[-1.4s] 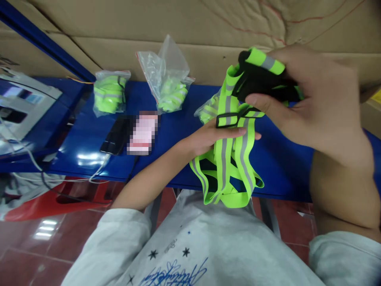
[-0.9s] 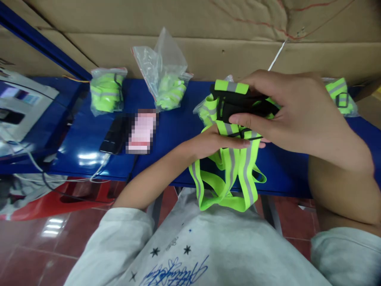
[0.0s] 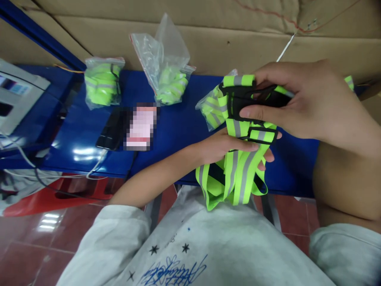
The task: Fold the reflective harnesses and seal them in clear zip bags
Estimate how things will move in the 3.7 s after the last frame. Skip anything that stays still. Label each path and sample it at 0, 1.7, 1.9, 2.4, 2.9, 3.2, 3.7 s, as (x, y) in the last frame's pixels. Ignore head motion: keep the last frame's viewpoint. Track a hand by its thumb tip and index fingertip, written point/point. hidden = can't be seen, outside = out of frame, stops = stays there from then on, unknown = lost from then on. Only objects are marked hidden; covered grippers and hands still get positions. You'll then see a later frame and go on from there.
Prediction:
neon yellow reflective harness: (244, 135) (225, 132) (226, 120) (238, 111) (250, 99) (230, 123) (230, 106)
left hand: (264, 146)/(280, 140) (240, 88)/(247, 94) (242, 101)/(244, 93) (243, 105)/(252, 104) (255, 137)/(274, 123) (249, 116)/(256, 116) (248, 109)/(250, 100)
right hand: (241, 113)/(239, 96) (236, 113)/(215, 85) (248, 101)/(233, 50) (244, 100)/(245, 66) (254, 94)/(266, 44) (255, 99)/(247, 90) (251, 102)/(243, 70)

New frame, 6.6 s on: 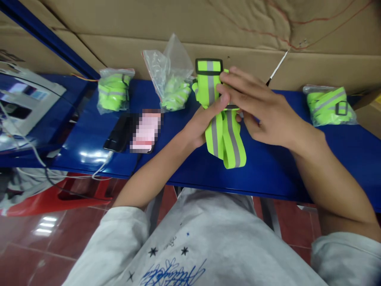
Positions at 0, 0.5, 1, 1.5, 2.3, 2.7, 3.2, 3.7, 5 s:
neon yellow reflective harness: (219, 107) (237, 116) (221, 100) (246, 128) (238, 139) (238, 139) (251, 141) (253, 150) (266, 156)
clear zip bag: (168, 64) (168, 64) (168, 64) (168, 64) (168, 64) (168, 64) (259, 98) (232, 134) (220, 114)
right hand: (240, 113)/(216, 88) (230, 119)/(225, 91) (233, 115)/(210, 96) (245, 131)/(249, 91) (238, 129)/(239, 122) (240, 128)/(237, 123) (246, 145)/(249, 123) (244, 158)/(235, 129) (258, 161)/(241, 127)

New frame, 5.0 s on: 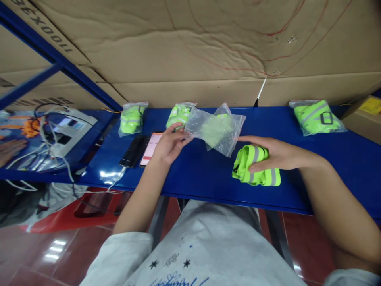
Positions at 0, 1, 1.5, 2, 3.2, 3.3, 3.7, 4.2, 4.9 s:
neon yellow reflective harness: (255, 165) (251, 167) (265, 143) (252, 146) (242, 150) (241, 149) (236, 144) (233, 149) (230, 149)
clear zip bag: (214, 130) (208, 147) (212, 149) (216, 151) (212, 151) (211, 151) (209, 150) (208, 151) (204, 155)
left hand: (188, 135)/(182, 125) (193, 147)/(182, 127) (230, 166)/(239, 134) (237, 170)/(237, 134) (238, 173)/(236, 134) (238, 170)/(236, 134) (234, 163)/(229, 129) (235, 168)/(232, 133) (238, 166)/(231, 132)
right hand: (247, 170)/(231, 141) (241, 170)/(227, 157) (260, 141)/(249, 133) (245, 140)/(239, 136) (232, 141)/(237, 137) (235, 136)/(239, 128) (232, 156)/(230, 136) (229, 150)/(228, 135) (227, 159)/(223, 142)

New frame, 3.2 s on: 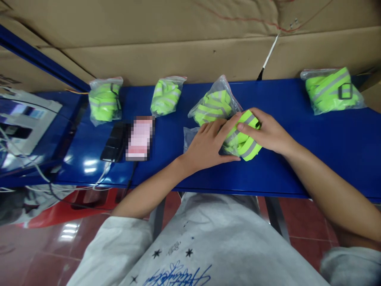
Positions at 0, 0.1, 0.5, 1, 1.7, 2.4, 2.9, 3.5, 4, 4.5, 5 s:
neon yellow reflective harness: (245, 136) (244, 135) (240, 129) (235, 135) (231, 136) (230, 136) (225, 133) (225, 133) (226, 130) (226, 135) (227, 136)
clear zip bag: (210, 140) (209, 140) (207, 138) (205, 138) (201, 145) (201, 143) (201, 146) (198, 144) (197, 138) (199, 140) (201, 142)
left hand: (240, 162)/(239, 117) (240, 159)/(238, 116) (235, 152)/(230, 110) (237, 156)/(233, 115) (242, 155)/(232, 114) (227, 141)/(236, 121) (217, 134)/(224, 134) (223, 153)/(223, 119) (220, 152)/(219, 112) (227, 154)/(224, 110) (228, 151)/(224, 118)
right hand: (235, 125)/(238, 120) (238, 119)/(241, 108) (234, 145)/(232, 119) (229, 136)/(228, 118) (228, 147)/(222, 128) (229, 139)/(222, 129) (230, 137)/(225, 130) (226, 151)/(224, 140) (233, 143)/(232, 133) (230, 151)/(225, 143) (233, 133)/(234, 119)

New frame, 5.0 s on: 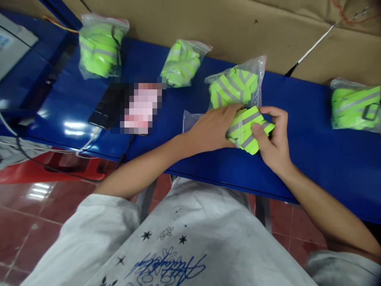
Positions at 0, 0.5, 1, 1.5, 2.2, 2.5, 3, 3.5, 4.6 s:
neon yellow reflective harness: (247, 130) (245, 140) (248, 137) (240, 141) (240, 133) (239, 136) (239, 137) (205, 140) (216, 145)
clear zip bag: (212, 130) (213, 131) (213, 126) (212, 131) (214, 128) (218, 131) (225, 132) (210, 142) (217, 143)
left hand: (239, 145)/(245, 109) (237, 150)/(252, 115) (244, 151)/(260, 118) (244, 154)/(253, 116) (250, 142)/(260, 100) (250, 144)/(264, 105) (256, 147)/(273, 108) (256, 157)/(288, 146) (245, 95)/(233, 108)
right hand: (255, 128)/(260, 112) (251, 133)/(247, 132) (246, 130)/(260, 119) (243, 143)/(235, 140) (247, 139)/(237, 133) (248, 144)/(238, 140) (261, 146)/(249, 142) (234, 174)/(224, 153) (250, 131)/(247, 138)

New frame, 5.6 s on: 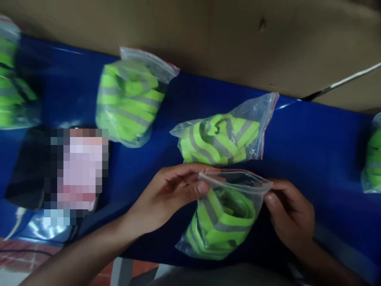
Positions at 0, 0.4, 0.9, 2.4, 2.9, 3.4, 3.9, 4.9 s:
neon yellow reflective harness: (221, 222) (221, 221) (216, 234) (217, 245) (221, 246) (220, 241) (222, 240) (221, 253)
clear zip bag: (223, 213) (224, 214) (218, 221) (218, 241) (223, 238) (221, 233) (223, 231) (222, 246)
left hand: (211, 186)/(218, 172) (209, 177)/(219, 174) (222, 207)/(222, 191) (210, 203)/(223, 208) (216, 203)/(195, 197) (218, 207)/(220, 177) (229, 212)/(242, 205) (229, 219)/(249, 215)
right hand: (261, 194)/(259, 192) (267, 197)/(270, 195) (267, 203)/(267, 199) (260, 204)/(260, 205) (266, 200)/(267, 202) (267, 201)/(268, 203) (270, 201)/(271, 202) (263, 214)/(266, 217)

